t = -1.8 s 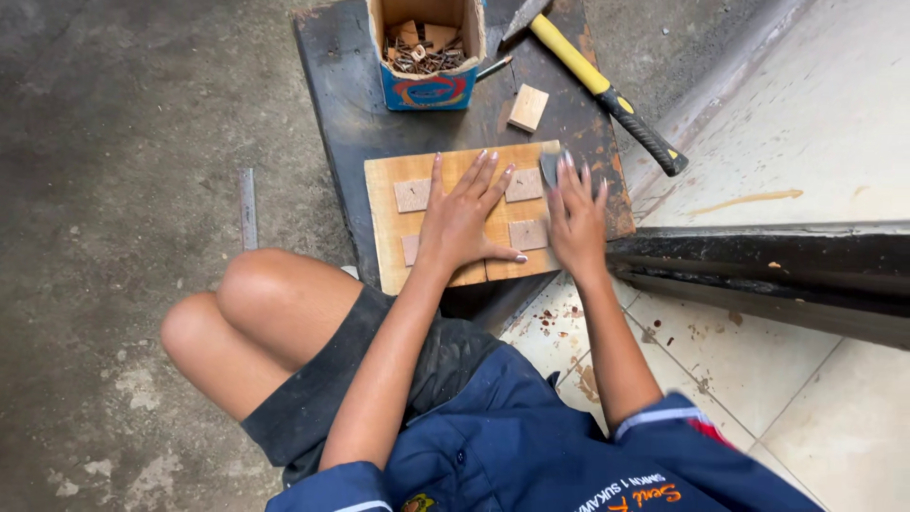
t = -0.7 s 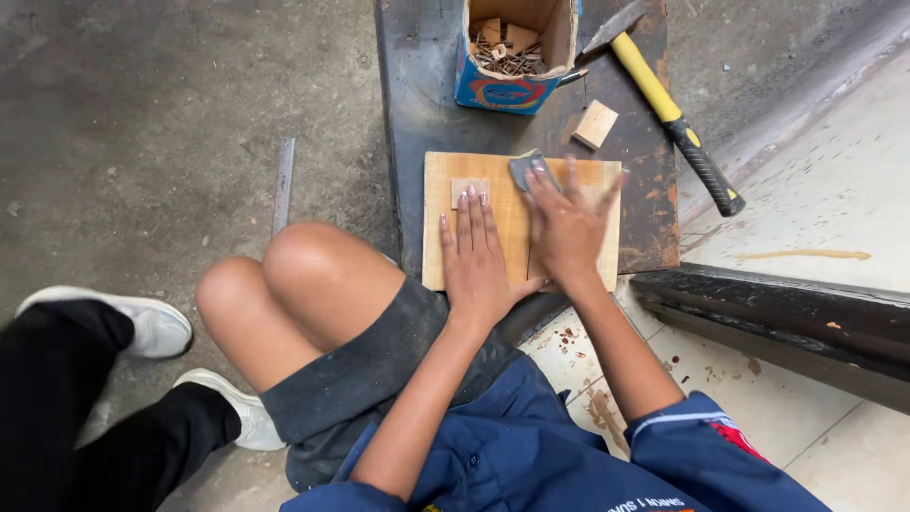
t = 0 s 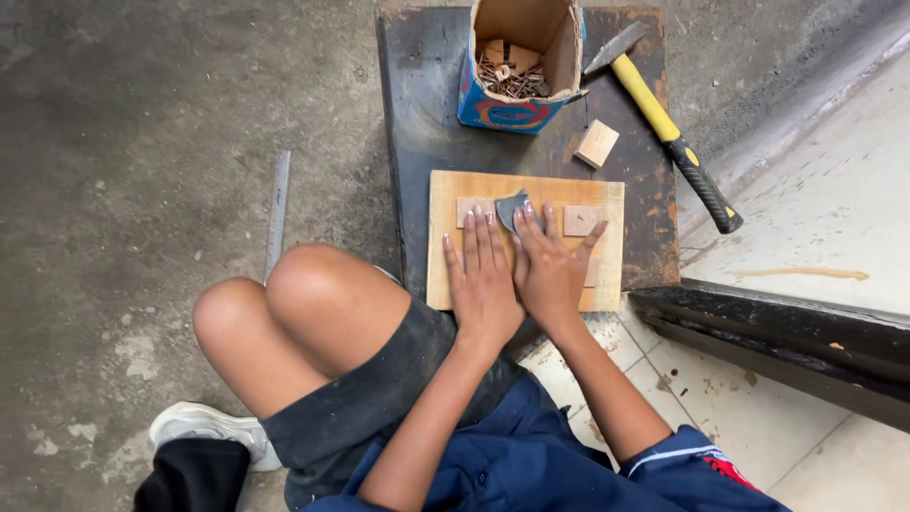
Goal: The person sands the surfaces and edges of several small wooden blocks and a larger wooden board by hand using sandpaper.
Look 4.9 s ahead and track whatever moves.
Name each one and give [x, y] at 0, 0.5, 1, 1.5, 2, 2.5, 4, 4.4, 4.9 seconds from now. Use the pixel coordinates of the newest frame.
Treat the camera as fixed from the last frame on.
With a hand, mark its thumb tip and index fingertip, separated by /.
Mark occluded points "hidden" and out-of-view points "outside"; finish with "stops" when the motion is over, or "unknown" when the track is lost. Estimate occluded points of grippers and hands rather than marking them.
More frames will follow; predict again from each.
gray piece of sandpaper: [513, 210] [517, 175] [527, 213] [519, 175] [509, 213] [536, 173] [507, 189] [510, 202] [505, 184]
left hand: [524, 293]/[491, 223] [523, 298]/[492, 221] [526, 300]/[489, 223] [535, 304]/[489, 221] [519, 295]/[490, 226] [536, 312]/[489, 222] [510, 286]/[491, 220] [529, 298]/[484, 231] [496, 258]/[445, 210]
right hand: [513, 235]/[515, 210] [513, 207]/[515, 185] [527, 231]/[528, 211] [521, 205]/[520, 186] [516, 233]/[512, 207] [528, 201]/[531, 187] [506, 214]/[507, 193] [514, 222]/[512, 202] [505, 206]/[505, 187]

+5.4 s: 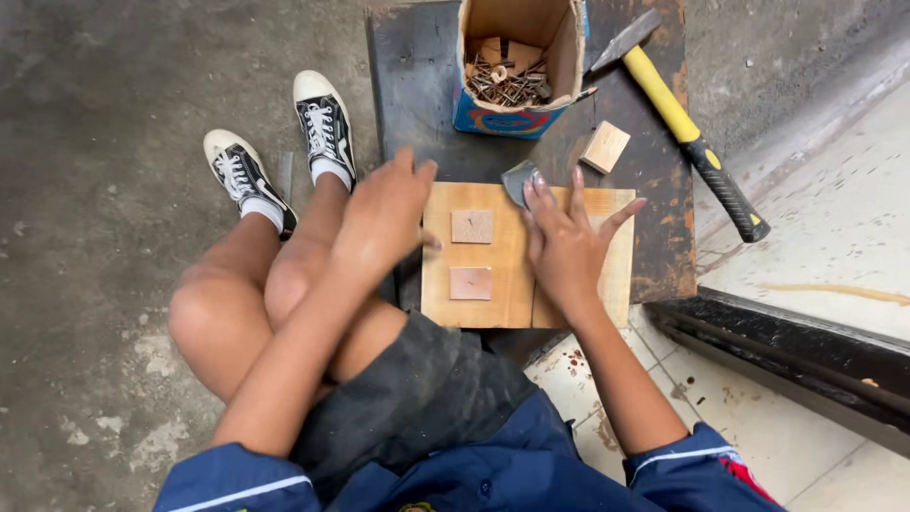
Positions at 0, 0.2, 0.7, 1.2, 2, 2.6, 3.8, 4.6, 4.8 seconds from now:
wooden board with four small square blocks: [528, 256] [540, 258] [549, 261] stops
gray piece of sandpaper: [522, 183] [534, 211] [506, 199] [477, 201] [487, 200] [486, 199] [525, 179] [542, 164] [498, 193]
left hand: [440, 256]/[436, 172] [448, 239]/[437, 177] [450, 244]/[432, 197] [445, 246]/[429, 205] [451, 244]/[434, 206] [450, 245]/[434, 204] [498, 202]/[500, 136] [498, 182]/[507, 183] [443, 189]/[422, 180]
right hand: [528, 218]/[522, 192] [540, 235]/[533, 213] [520, 218]/[506, 203] [496, 215]/[481, 204] [505, 219]/[486, 208] [507, 218]/[490, 207] [563, 178]/[540, 179] [523, 177]/[527, 174] [507, 180]/[510, 184]

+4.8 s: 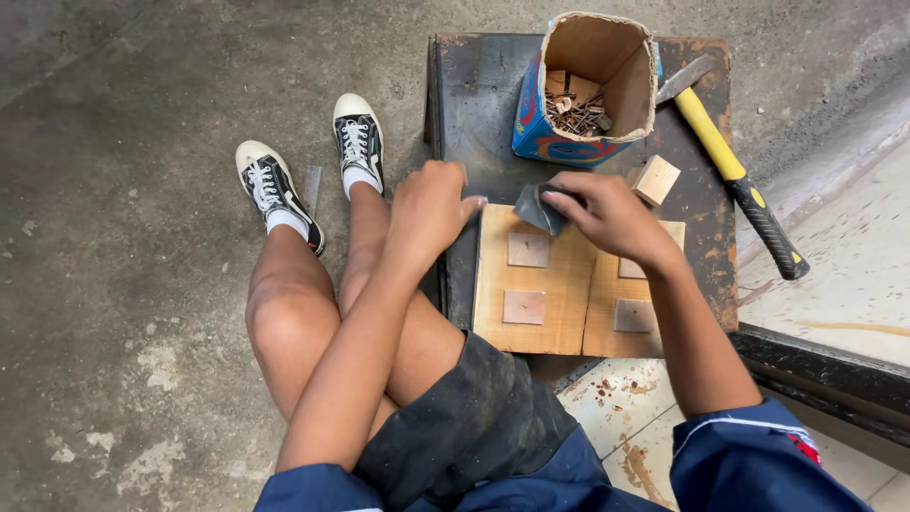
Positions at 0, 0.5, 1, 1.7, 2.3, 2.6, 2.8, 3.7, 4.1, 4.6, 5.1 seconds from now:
gray piece of sandpaper: [540, 208] [520, 210] [522, 210] [514, 214] [535, 212] [538, 210] [519, 209] [546, 214] [547, 209] [550, 208] [517, 212]
left hand: [489, 200]/[468, 191] [494, 281]/[464, 240] stops
right hand: [550, 196]/[552, 200] [512, 221]/[537, 196] [519, 218]/[550, 207] [509, 220]/[538, 217] [525, 223]/[552, 219] [531, 217]/[556, 215] [516, 219]/[543, 216] [535, 223]/[563, 218] [536, 219]/[563, 215] [533, 219]/[560, 215] [516, 218]/[546, 214]

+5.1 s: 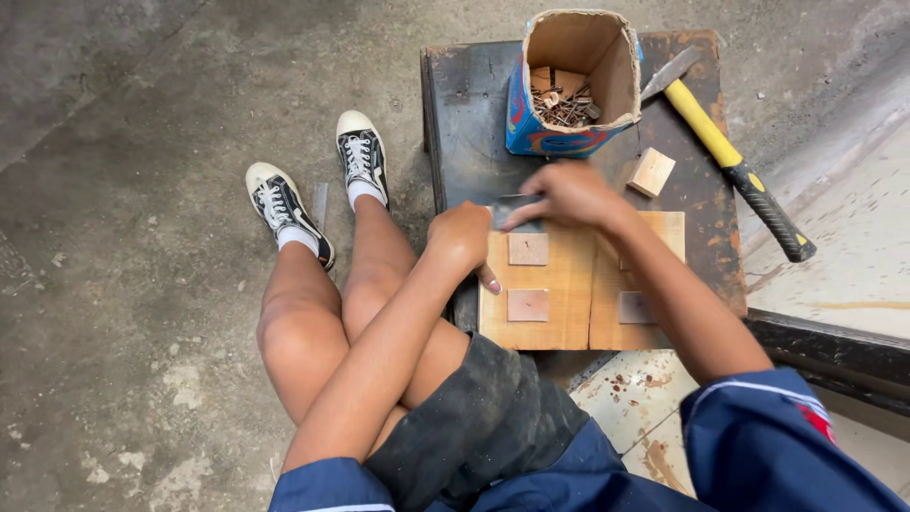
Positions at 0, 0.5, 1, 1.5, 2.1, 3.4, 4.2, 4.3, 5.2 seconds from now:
wooden board with four small square blocks: [582, 279] [583, 280] [583, 278] [582, 279] [591, 277] [593, 274] [601, 279] [599, 277] [622, 285]
gray piece of sandpaper: [518, 215] [509, 212] [529, 212] [556, 211] [649, 199] [707, 207] [704, 216] stops
left hand: [497, 289]/[476, 245] [496, 290]/[476, 239] [496, 293]/[474, 242] [496, 289]/[475, 239] [519, 269]/[494, 221] [595, 305]/[554, 215] [537, 280]/[483, 241] [544, 290]/[486, 244] [523, 273]/[509, 227]
right hand: [517, 221]/[546, 215] [506, 219]/[534, 216] [522, 223]/[548, 217] [544, 220]/[572, 214] [648, 206]/[669, 208] [665, 265]/[694, 216] [668, 302]/[696, 267] [676, 307]/[702, 278] [789, 294]/[706, 274]

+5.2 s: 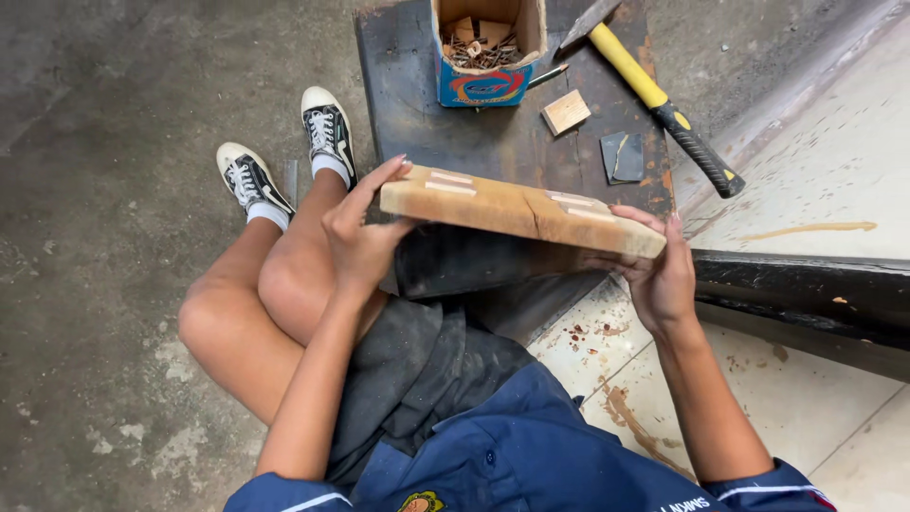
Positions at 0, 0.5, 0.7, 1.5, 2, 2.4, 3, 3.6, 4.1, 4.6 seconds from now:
wooden board with four small square blocks: [523, 216] [529, 176] [532, 165] [528, 185] [532, 183] [523, 191] [537, 208] [533, 212] [516, 216] [522, 216]
gray piece of sandpaper: [623, 158] [623, 158] [623, 158] [623, 158] [623, 158] [623, 158] [627, 147] [661, 180] [619, 194] [612, 187]
left hand: [428, 208]/[399, 160] [440, 168]/[404, 126] [444, 156]/[402, 115] [443, 192]/[396, 156] [441, 195]/[378, 155] [429, 200]/[390, 165] [442, 246]/[407, 226] [473, 246]/[437, 194] [469, 241]/[443, 223] [470, 240]/[445, 224]
right hand: [682, 216]/[616, 206] [617, 207]/[629, 212] [617, 191]/[626, 204] [563, 222]/[610, 178] [663, 214]/[686, 194] [632, 221]/[655, 179] [607, 171]/[632, 137] [644, 206]/[663, 176] [618, 215]/[620, 198] [615, 208]/[607, 216]

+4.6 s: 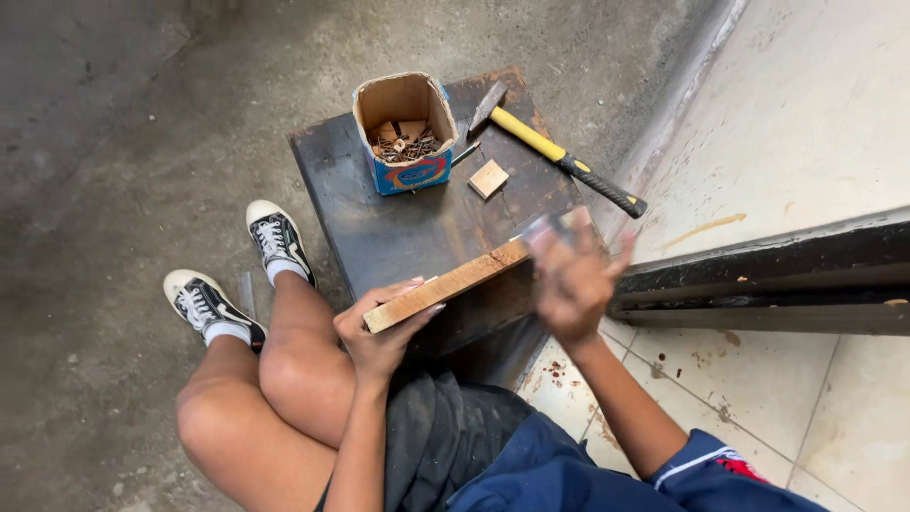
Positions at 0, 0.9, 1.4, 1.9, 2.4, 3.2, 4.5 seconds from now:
gray piece of sandpaper: [543, 232] [567, 222] [551, 222] [551, 227] [541, 227] [559, 215] [404, 281]
right hand: [551, 248]/[547, 257] [568, 244]/[560, 233] [546, 245]/[545, 238] [551, 244]/[543, 241] [543, 248]/[537, 242] [552, 249]/[558, 253] [405, 313]/[399, 300]

